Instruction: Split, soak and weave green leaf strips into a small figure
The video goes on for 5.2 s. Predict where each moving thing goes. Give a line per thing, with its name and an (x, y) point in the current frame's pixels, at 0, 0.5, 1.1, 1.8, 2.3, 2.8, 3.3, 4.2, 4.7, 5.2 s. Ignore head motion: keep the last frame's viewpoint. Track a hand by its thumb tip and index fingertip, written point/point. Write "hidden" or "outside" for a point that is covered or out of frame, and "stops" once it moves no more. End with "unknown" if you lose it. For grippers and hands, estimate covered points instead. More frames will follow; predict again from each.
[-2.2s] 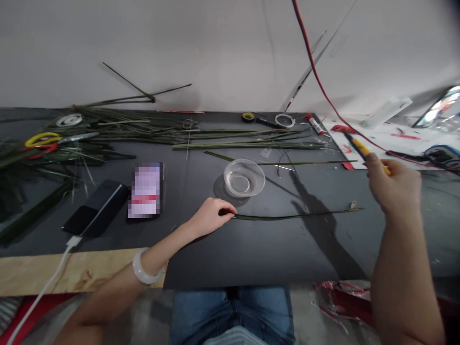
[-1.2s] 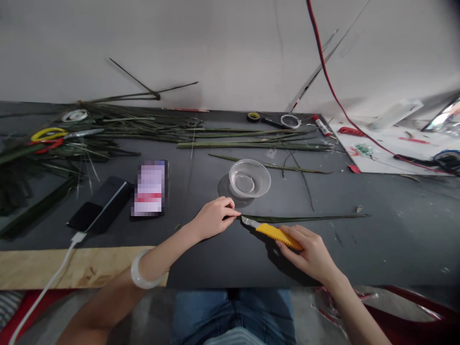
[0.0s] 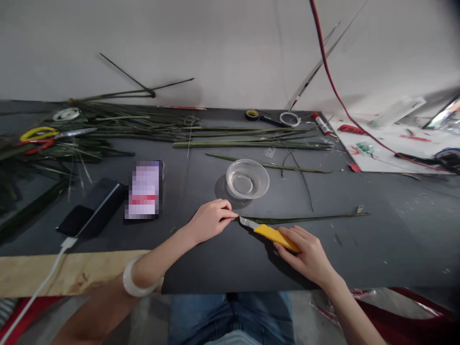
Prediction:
yellow utility knife: (272, 234) (273, 228) (274, 223) (276, 219) (280, 217) (280, 221) (280, 221) (277, 221) stops
long green leaf strip: (287, 220) (289, 218) (288, 216) (255, 220) (257, 219) (256, 221) stops
right hand: (277, 241)/(274, 233) (280, 234)/(273, 225) (280, 229)/(273, 223) (281, 222)/(275, 219) (285, 221)/(279, 220) (285, 224)/(278, 221) stops

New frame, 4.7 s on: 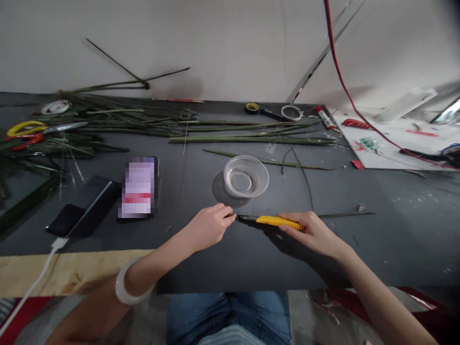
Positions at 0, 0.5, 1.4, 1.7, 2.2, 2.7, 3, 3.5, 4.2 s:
yellow utility knife: (275, 221) (274, 221) (282, 221) (284, 220) (285, 221) (286, 220) (289, 220) (296, 195) (298, 197)
long green leaf strip: (252, 221) (252, 222) (255, 220) (255, 219) (255, 219) (254, 219) (255, 220) (282, 219) (257, 225)
left hand: (223, 222)/(233, 219) (223, 221)/(233, 219) (223, 221)/(233, 219) (223, 221)/(233, 219) (223, 222)/(232, 220) (223, 222)/(232, 220) (223, 222)/(233, 219) (227, 221)/(232, 220) (229, 213)/(223, 216)

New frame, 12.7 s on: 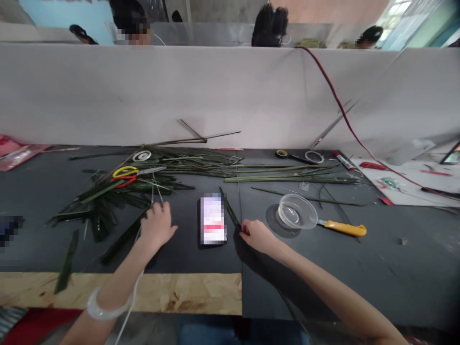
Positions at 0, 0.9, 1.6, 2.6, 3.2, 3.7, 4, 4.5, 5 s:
long green leaf strip: (245, 235) (248, 239) (236, 232) (214, 238) (228, 213) (229, 197) (232, 197) (243, 194) (242, 200)
clear plastic bowl: (297, 213) (297, 213) (297, 213) (259, 204) (222, 203) stops
smartphone with lit screen: (213, 219) (199, 225) (182, 224) (176, 221) stops
black power bank: (161, 238) (146, 243) stops
left hand: (176, 223)/(167, 206) (214, 213)/(195, 190) (195, 210)/(179, 188) (218, 197)/(215, 200) (226, 185)/(222, 189) (229, 182)/(223, 187) (228, 179)/(223, 184) stops
right hand: (244, 233)/(243, 234) (247, 235)/(248, 236) (237, 223)/(240, 219) (271, 211)/(265, 202) (233, 202)/(231, 199) (237, 202)/(245, 215) (238, 207)/(241, 209) (253, 198)/(250, 203) (247, 204)/(248, 210)

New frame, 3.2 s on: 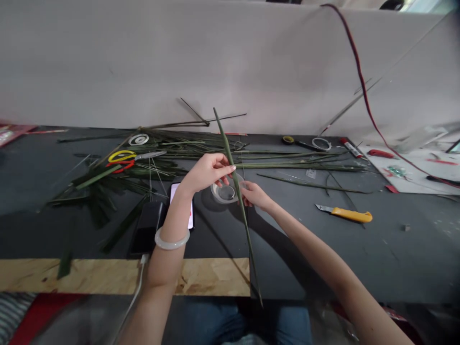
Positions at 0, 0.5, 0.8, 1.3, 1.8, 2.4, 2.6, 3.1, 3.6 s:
long green leaf strip: (240, 198) (240, 181) (242, 181) (252, 179) (252, 185) (250, 191) (250, 191) (251, 190) (251, 186)
right hand: (238, 188)/(236, 185) (246, 187)/(254, 201) (247, 193)/(250, 195) (261, 184)/(258, 189) (256, 190)/(256, 196) (252, 197)/(255, 201) (253, 196)/(255, 201) (253, 192)/(254, 199) (254, 189)/(257, 197)

